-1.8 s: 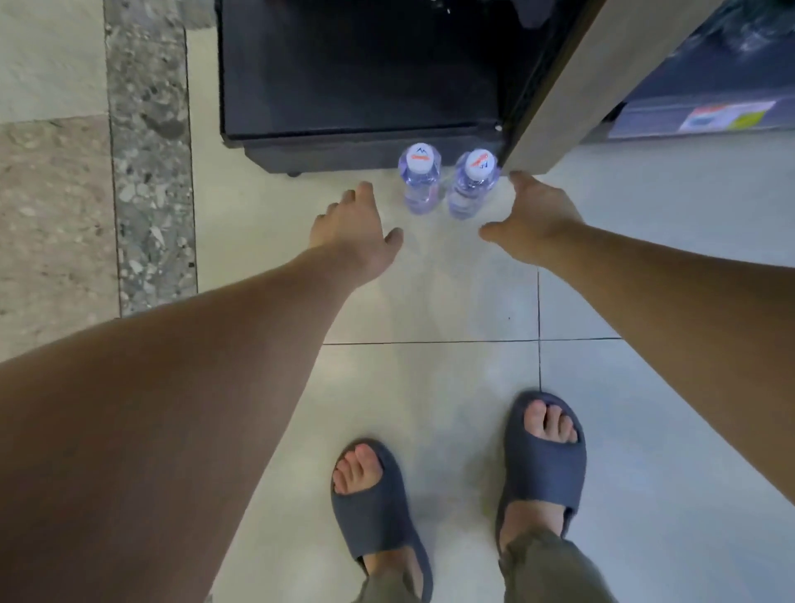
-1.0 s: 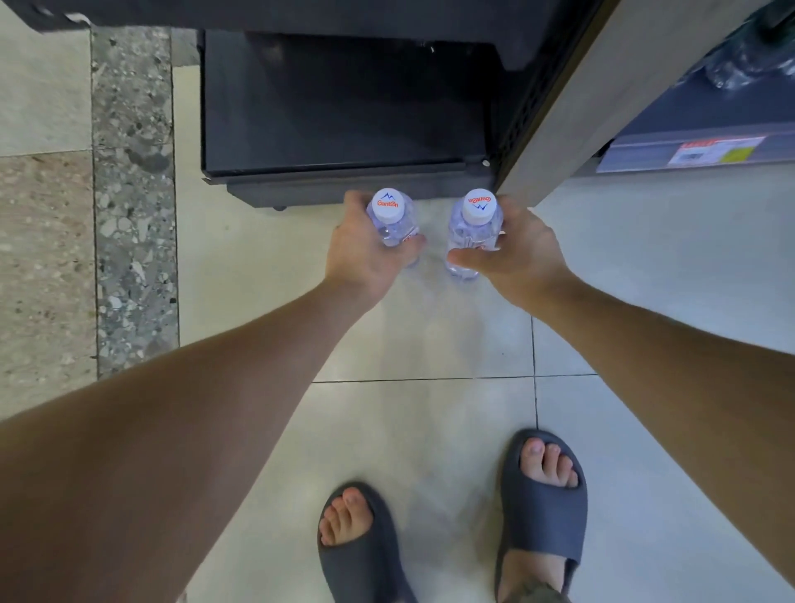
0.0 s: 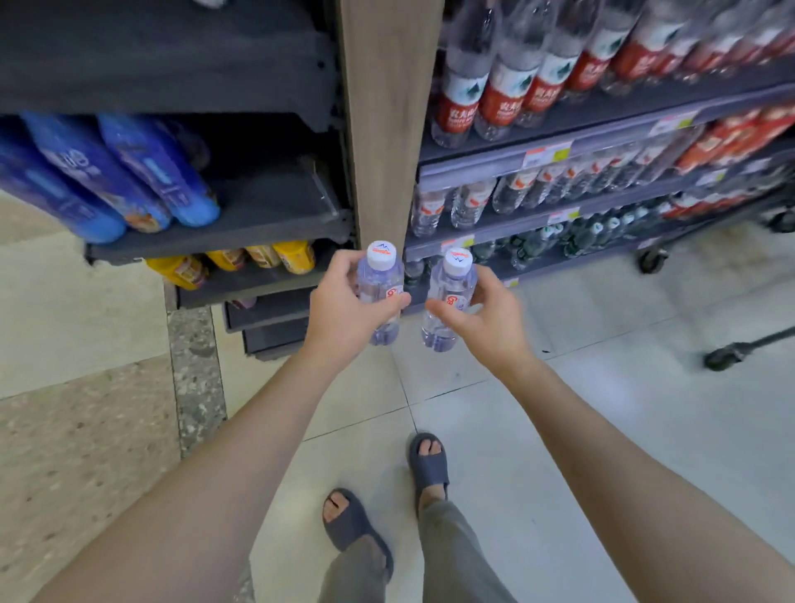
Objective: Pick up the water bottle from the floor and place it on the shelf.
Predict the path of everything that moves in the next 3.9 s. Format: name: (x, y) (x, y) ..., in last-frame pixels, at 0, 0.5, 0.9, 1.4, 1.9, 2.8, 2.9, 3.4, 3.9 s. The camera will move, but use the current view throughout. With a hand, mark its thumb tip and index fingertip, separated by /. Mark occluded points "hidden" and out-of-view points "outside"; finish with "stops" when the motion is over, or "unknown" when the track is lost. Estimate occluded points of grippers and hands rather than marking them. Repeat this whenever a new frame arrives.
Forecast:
small clear water bottle with white cap: (381, 291) (725, 89) hidden hidden hidden hidden hidden hidden hidden
small clear water bottle with white cap: (448, 298) outside hidden hidden hidden hidden hidden hidden hidden
left hand: (407, 301)/(377, 270) outside unknown
right hand: (430, 305)/(450, 283) outside unknown

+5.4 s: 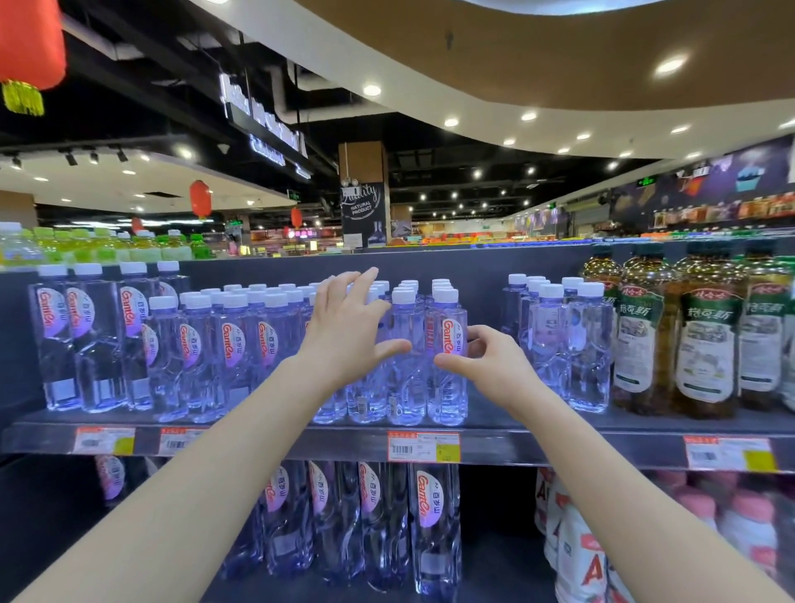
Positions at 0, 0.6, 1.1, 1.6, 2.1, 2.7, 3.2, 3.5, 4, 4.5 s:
left hand: (413, 340)/(386, 308) (398, 332)/(381, 289) (373, 340)/(368, 297) (367, 348)/(364, 314) (362, 341)/(362, 310) (359, 344)/(356, 324) stops
right hand: (435, 356)/(450, 339) (439, 323)/(461, 282) (389, 303)/(400, 280) (385, 299)/(416, 304) (400, 305)/(390, 298) (393, 301)/(411, 309) (378, 301)/(408, 303) (393, 301)/(393, 292) (386, 301)/(419, 307) (383, 301)/(412, 302)

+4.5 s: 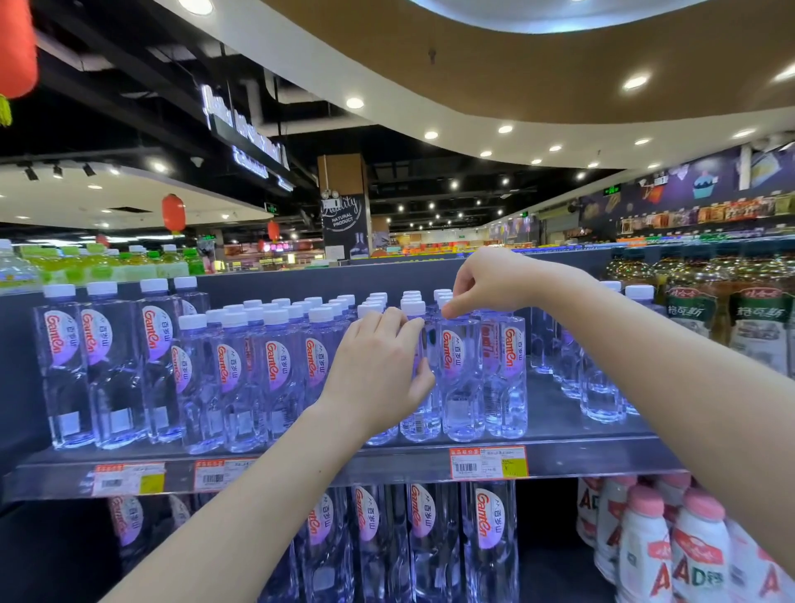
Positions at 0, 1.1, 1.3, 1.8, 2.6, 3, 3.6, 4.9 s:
small clear water bottle with white cap: (420, 373) (418, 371) (418, 373) (418, 373) (418, 371) (418, 371) (418, 370) (377, 373)
left hand: (420, 362)/(408, 336) (392, 358)/(380, 337) (385, 366)/(371, 344) (373, 375)/(363, 348) (375, 366)/(363, 342) (375, 365)/(363, 340) (374, 364)/(364, 334) (323, 373)/(315, 335)
right hand: (438, 311)/(464, 310) (395, 300)/(430, 308) (385, 313)/(432, 304) (391, 313)/(427, 313) (389, 313)/(421, 312) (401, 313)/(404, 308) (403, 312)/(403, 293) (346, 315)/(371, 316)

